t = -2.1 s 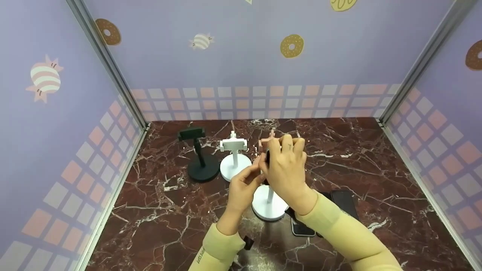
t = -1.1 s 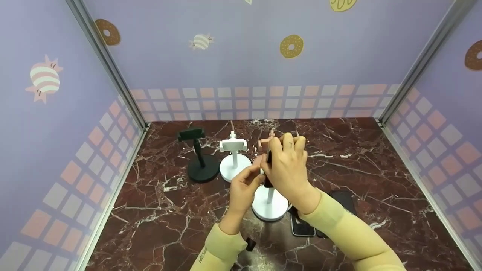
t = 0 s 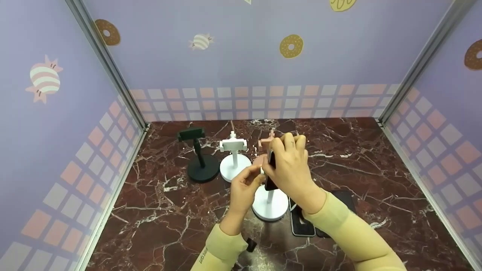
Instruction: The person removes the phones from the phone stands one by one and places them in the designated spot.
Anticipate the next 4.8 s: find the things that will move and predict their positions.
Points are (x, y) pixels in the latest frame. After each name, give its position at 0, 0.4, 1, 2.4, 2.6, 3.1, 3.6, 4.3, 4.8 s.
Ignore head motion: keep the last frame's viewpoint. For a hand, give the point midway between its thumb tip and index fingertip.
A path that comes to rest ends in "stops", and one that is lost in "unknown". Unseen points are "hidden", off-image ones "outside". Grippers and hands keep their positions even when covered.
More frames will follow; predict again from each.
black smartphone with green edge: (272, 171) (272, 171) (273, 171) (271, 172) (271, 172) (271, 170) (272, 168) (274, 165) (276, 162)
right hand: (268, 150) (268, 150) (268, 150) (264, 151) (264, 151) (265, 150) (266, 147) (267, 144) (270, 141)

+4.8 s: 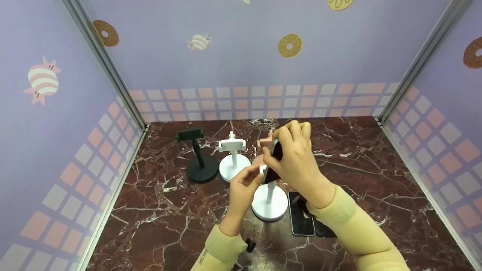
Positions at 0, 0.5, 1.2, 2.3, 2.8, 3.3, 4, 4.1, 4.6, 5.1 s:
black smartphone with green edge: (274, 162) (280, 159) (288, 159) (297, 161) (303, 165) (308, 169) (314, 172) (315, 173) (321, 177) (330, 181)
left hand: (261, 168) (261, 168) (261, 169) (260, 169) (261, 170) (263, 172) (271, 174) stops
right hand: (268, 141) (276, 137) (285, 138) (294, 141) (300, 144) (306, 148) (312, 152) (313, 152) (320, 155) (329, 159)

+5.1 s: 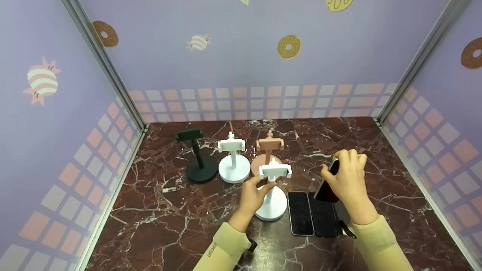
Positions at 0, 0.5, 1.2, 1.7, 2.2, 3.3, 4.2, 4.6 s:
black smartphone with green edge: (329, 181) (339, 188) (351, 194) (361, 199) (369, 203) (379, 209) (369, 210) (365, 212)
white phone stand: (270, 191) (271, 191) (280, 183) (292, 176) (303, 169) (306, 156) stops
left hand: (272, 177) (271, 178) (281, 171) (294, 164) (304, 156) (307, 143) stops
right hand: (328, 159) (339, 165) (352, 170) (359, 174) (368, 176) (370, 186) (356, 187) (350, 187)

